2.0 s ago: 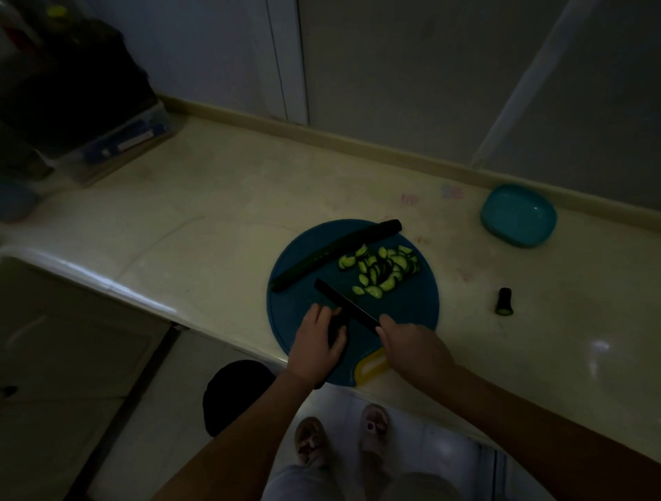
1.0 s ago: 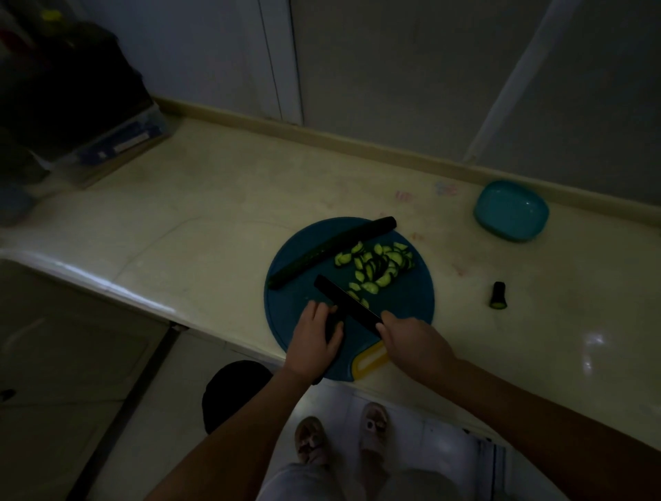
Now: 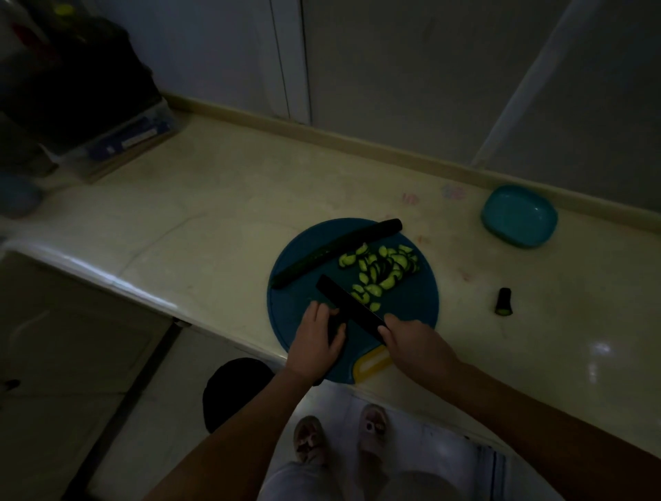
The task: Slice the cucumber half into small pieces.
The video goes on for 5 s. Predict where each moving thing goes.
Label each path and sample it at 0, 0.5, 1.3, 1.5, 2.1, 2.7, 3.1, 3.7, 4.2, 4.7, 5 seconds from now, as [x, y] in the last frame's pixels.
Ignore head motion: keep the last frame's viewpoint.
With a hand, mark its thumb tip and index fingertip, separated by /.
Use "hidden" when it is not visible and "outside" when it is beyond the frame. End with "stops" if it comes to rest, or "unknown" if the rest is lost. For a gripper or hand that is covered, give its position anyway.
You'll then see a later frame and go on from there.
left hand: [342, 323]/[335, 316] [342, 322]/[334, 318] [341, 322]/[334, 319] [341, 322]/[334, 318] [347, 310]/[341, 308] stops

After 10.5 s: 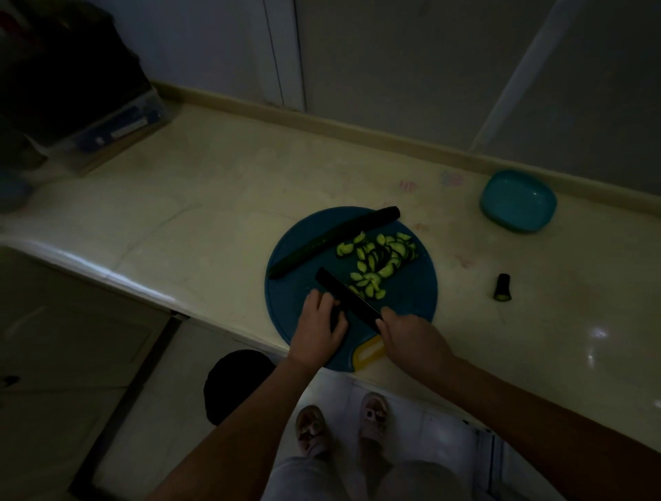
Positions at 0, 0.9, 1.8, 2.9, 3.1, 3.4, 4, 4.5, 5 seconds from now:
right hand: [377, 314]/[382, 317] [379, 316]/[383, 315] [376, 319]/[380, 320] [379, 318]/[385, 321] [378, 320]/[387, 330] [376, 321]/[381, 322] [369, 319]/[374, 320] [375, 322]/[381, 327] [370, 321]/[375, 325]

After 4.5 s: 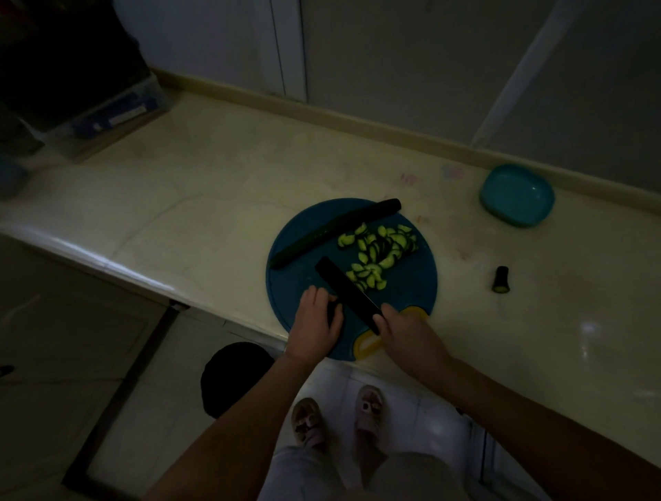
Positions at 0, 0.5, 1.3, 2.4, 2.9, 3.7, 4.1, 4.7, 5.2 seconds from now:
black kitchen knife: [350, 293] [345, 293] [358, 289] [339, 293] [336, 292] [348, 295] [345, 298] [351, 293] [347, 300]
right hand: [377, 312]/[382, 317] [371, 311]/[376, 315] [383, 309]/[389, 315] [364, 308]/[371, 313] [361, 312]/[366, 313] [374, 312]/[379, 319] [370, 320]/[378, 320] [377, 310]/[383, 315] [374, 313]/[379, 316]

